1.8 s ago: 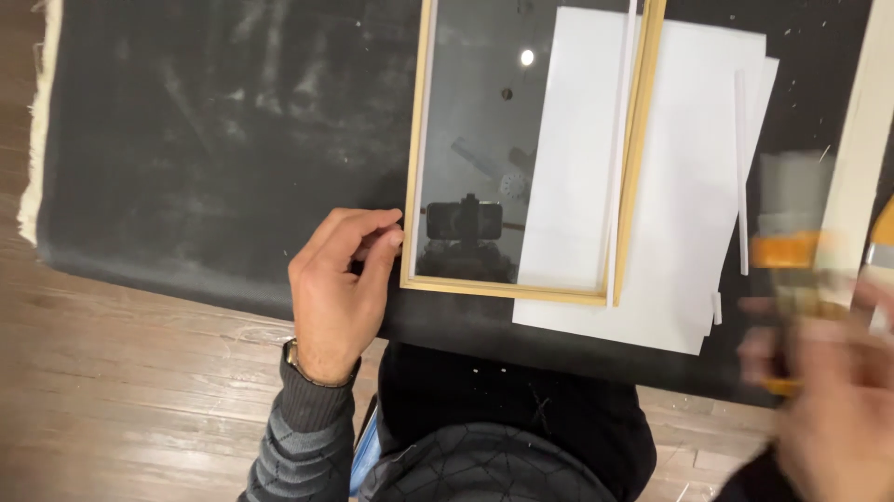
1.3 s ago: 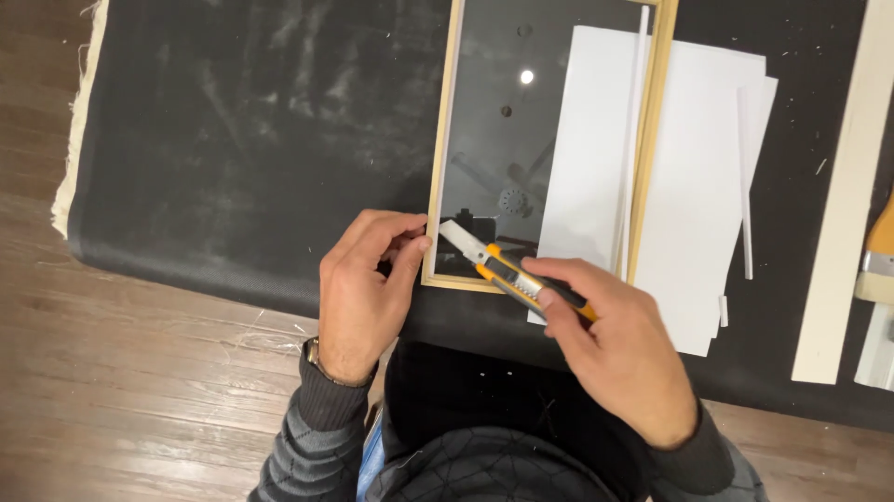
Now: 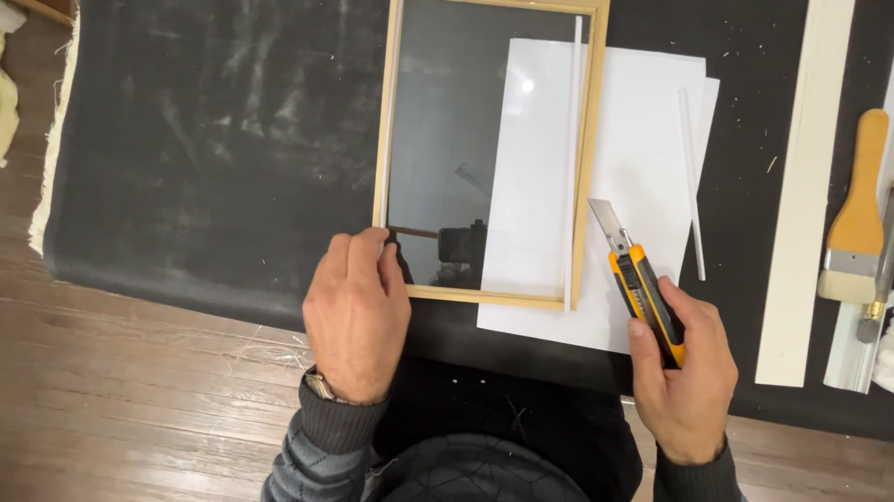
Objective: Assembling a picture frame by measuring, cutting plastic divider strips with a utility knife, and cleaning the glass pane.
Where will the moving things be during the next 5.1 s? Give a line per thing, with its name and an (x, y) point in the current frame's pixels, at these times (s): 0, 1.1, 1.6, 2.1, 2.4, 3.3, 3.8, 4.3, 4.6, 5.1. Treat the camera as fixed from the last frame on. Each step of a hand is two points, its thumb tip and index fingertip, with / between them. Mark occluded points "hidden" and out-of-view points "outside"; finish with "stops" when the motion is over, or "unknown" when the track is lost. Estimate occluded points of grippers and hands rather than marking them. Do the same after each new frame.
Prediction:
orange and black utility knife: (638, 286) (765, 246) stops
short white plastic strip: (691, 184) (687, 175) (546, 253) (503, 273) (502, 283) (487, 290) (482, 286) (473, 274) (486, 274) (490, 273)
left hand: (388, 245)/(378, 234) (387, 248)/(369, 218) (380, 249)/(368, 222) (364, 273)/(378, 248) (359, 267)/(371, 243) (357, 266)/(383, 245) (399, 262)/(418, 224) (537, 317)/(558, 282) (525, 316)/(552, 286) (526, 310)/(548, 288)
right hand: (636, 321)/(669, 285) (700, 283)/(718, 273) (659, 280)/(662, 272) (612, 281)/(604, 261) (609, 290)/(604, 269) (594, 309)/(589, 290) (585, 307)/(580, 289) (571, 312)/(576, 290) (571, 325)/(562, 280) (578, 320)/(564, 287)

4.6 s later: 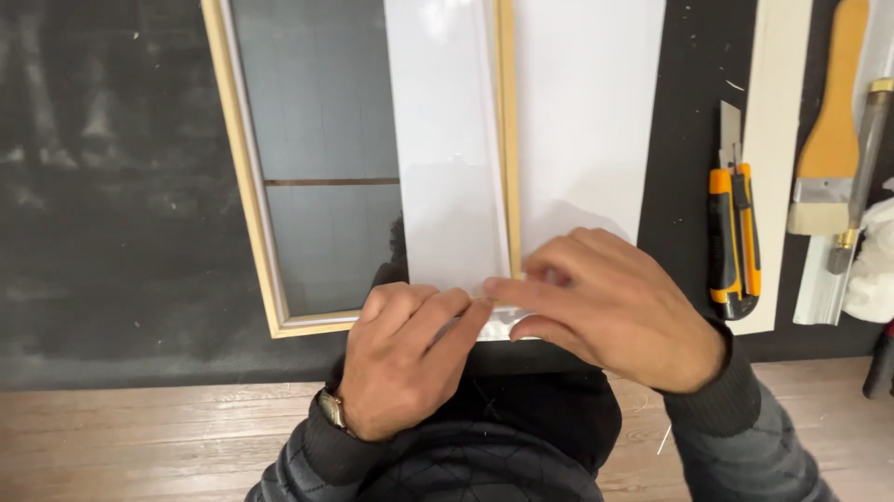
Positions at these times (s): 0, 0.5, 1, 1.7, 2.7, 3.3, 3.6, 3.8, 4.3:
medium white plastic strip: (493, 145) (502, 144) (510, 143) (511, 142) (505, 135) stops
left hand: (461, 332)/(484, 298) (461, 325)/(479, 303) (466, 330)/(483, 313) (469, 330)/(481, 319) (463, 331)/(474, 290) (476, 327)/(487, 297) (487, 326)/(483, 297) (491, 324)/(482, 301) (480, 324)/(479, 305)
right hand: (515, 334)/(497, 285) (522, 328)/(500, 294) (520, 327)/(502, 298) (517, 312)/(497, 296) (521, 322)/(510, 293) (529, 317)/(511, 296) (528, 317)/(507, 304) (525, 323)/(506, 305) (517, 327)/(507, 307)

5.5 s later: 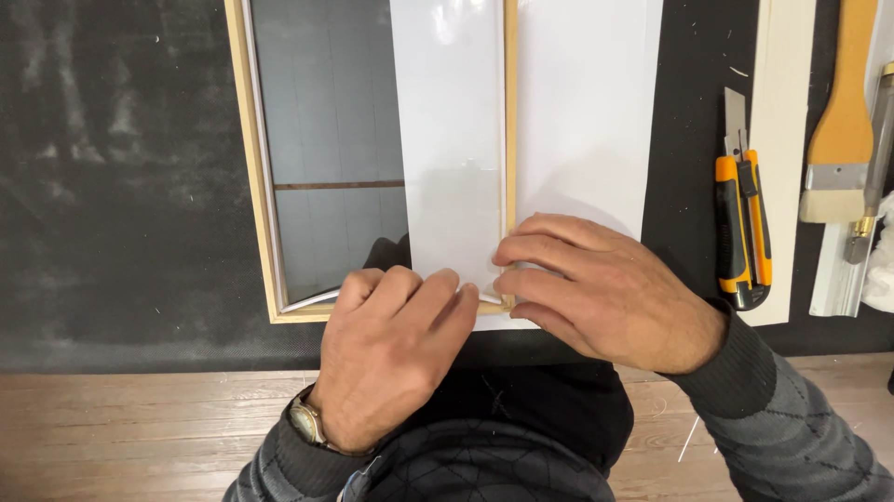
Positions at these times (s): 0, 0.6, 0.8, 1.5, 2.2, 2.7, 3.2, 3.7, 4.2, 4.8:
orange and black utility knife: (742, 204) (742, 204) (742, 204) (742, 204) (742, 204) (777, 223) (763, 389) (707, 381) (685, 368) (678, 366)
short white plastic strip: (391, 287) (402, 300) (393, 302) (399, 306) (68, 333) (631, 374) (648, 319) (645, 326) (635, 325) (634, 324)
left hand: (454, 324)/(468, 285) (393, 312)/(401, 273) (343, 316)/(324, 279) (371, 319)/(360, 329) (12, 332)/(27, 325) (569, 398)/(606, 367) (612, 349)/(651, 318) (659, 331)/(695, 301) (659, 332)/(688, 302) (660, 333)/(687, 304)
right hand: (515, 319)/(507, 289) (512, 321)/(509, 298) (513, 325)/(514, 301) (511, 326)/(508, 299) (563, 319)/(589, 291) (742, 252)/(810, 234) (738, 414)/(794, 383) (688, 420)/(716, 377) (666, 421)/(689, 373) (655, 423)/(678, 374)

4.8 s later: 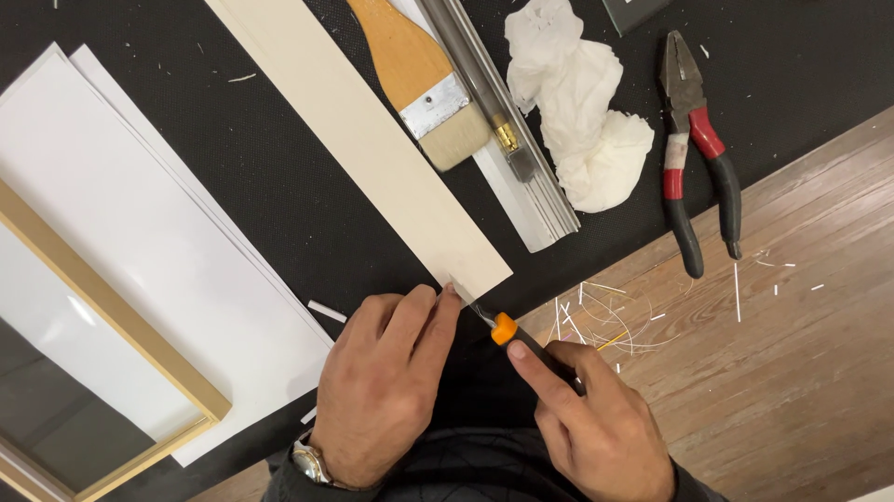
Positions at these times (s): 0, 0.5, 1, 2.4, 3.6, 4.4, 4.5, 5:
orange and black utility knife: (514, 336) (515, 335) (538, 349) (329, 302) stops
wooden picture frame with glass: (59, 370) (59, 370) (59, 370) (59, 370) (59, 370) (160, 277) (165, 286) (75, 410)
short white plastic strip: (383, 351) (388, 354) (394, 348) (274, 348) (202, 427) (216, 441) (216, 441) (250, 442)
medium white plastic strip: (15, 357) (15, 357) (15, 357) (15, 357) (15, 357) (15, 357) (15, 357) outside
left hand: (441, 332)/(449, 289) (438, 332)/(450, 284) (443, 338)/(455, 282) outside (232, 453)/(195, 431) outside outside outside
right hand: (546, 392)/(518, 345) (547, 392)/(526, 336) (578, 406)/(556, 344) (322, 318)/(295, 314) (270, 419)/(218, 387) outside/(271, 463) (261, 501)/(259, 454) outside/(275, 418)

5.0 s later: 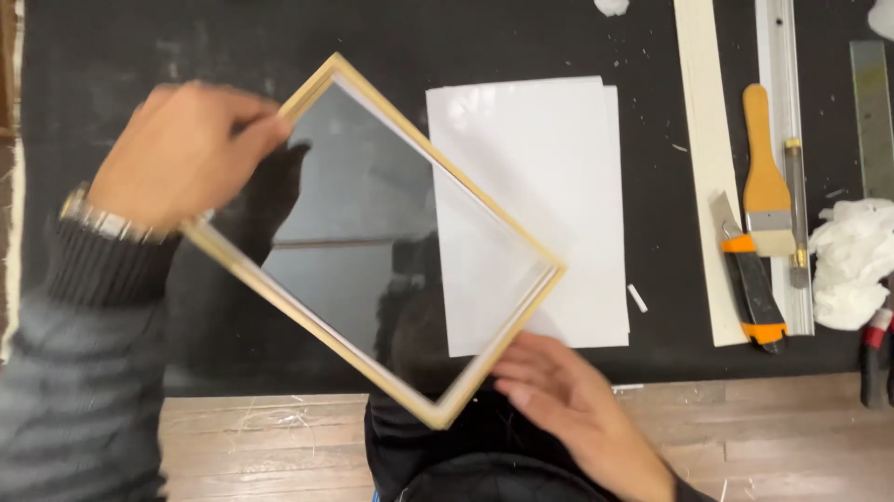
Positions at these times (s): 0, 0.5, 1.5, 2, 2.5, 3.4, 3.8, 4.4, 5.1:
wooden picture frame with glass: (374, 240) (445, 228) (423, 189) stops
short white plastic strip: (496, 339) (459, 71) (409, 49) (409, 49) (409, 49) hidden hidden hidden hidden
medium white plastic strip: (444, 170) (351, 203) (336, 200) stops
long white plastic strip: hidden hidden hidden hidden outside (584, 325) (631, 291) (610, 288) (569, 301)
left hand: (284, 124)/(281, 118) (373, 427)/(376, 372) (433, 392)/(434, 393) (437, 396)/(424, 405) (417, 413)/(423, 412) (339, 442)/(338, 427) (359, 366)/(329, 314) (367, 354)/(348, 323) (371, 353)/(353, 321)
right hand: (518, 386)/(504, 336) (491, 98)/(509, 58) unknown

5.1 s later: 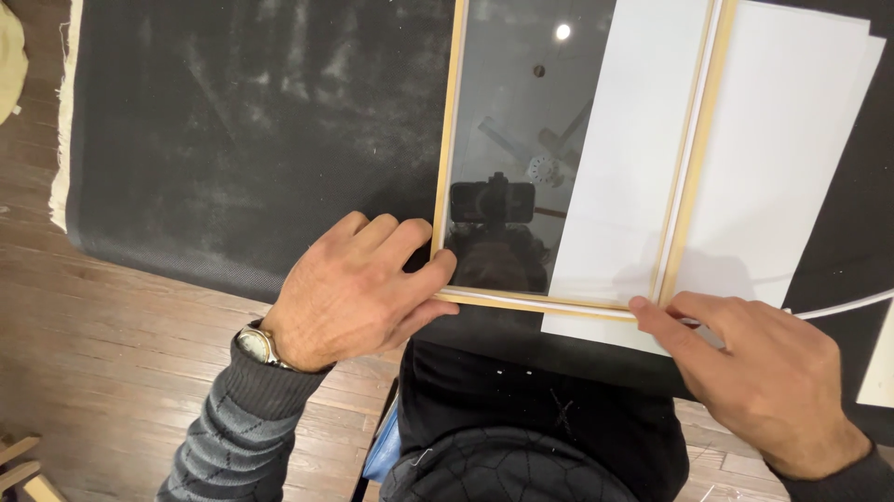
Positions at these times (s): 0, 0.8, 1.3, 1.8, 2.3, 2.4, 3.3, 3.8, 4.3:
orange and black utility knife: outside outside outside outside outside outside (615, 371) stops
long white plastic strip: (726, 321) (759, 309) (796, 298) (807, 294) (812, 286) (811, 286) (787, 284) stops
left hand: (454, 308)/(441, 266) (456, 301)/(449, 282) (572, 333)/(570, 304) (622, 324)/(647, 301) (616, 323)/(635, 301) (617, 322)/(633, 301) (610, 327)/(623, 302) (610, 323)/(622, 300) (609, 325)/(634, 290)
right hand: (674, 328)/(641, 301) (670, 326)/(669, 305) (689, 330)/(670, 300) (858, 316)/outside outside (890, 442)/(893, 432) (589, 390)/(614, 367) (584, 382)/(610, 359) (589, 388)/(613, 372)

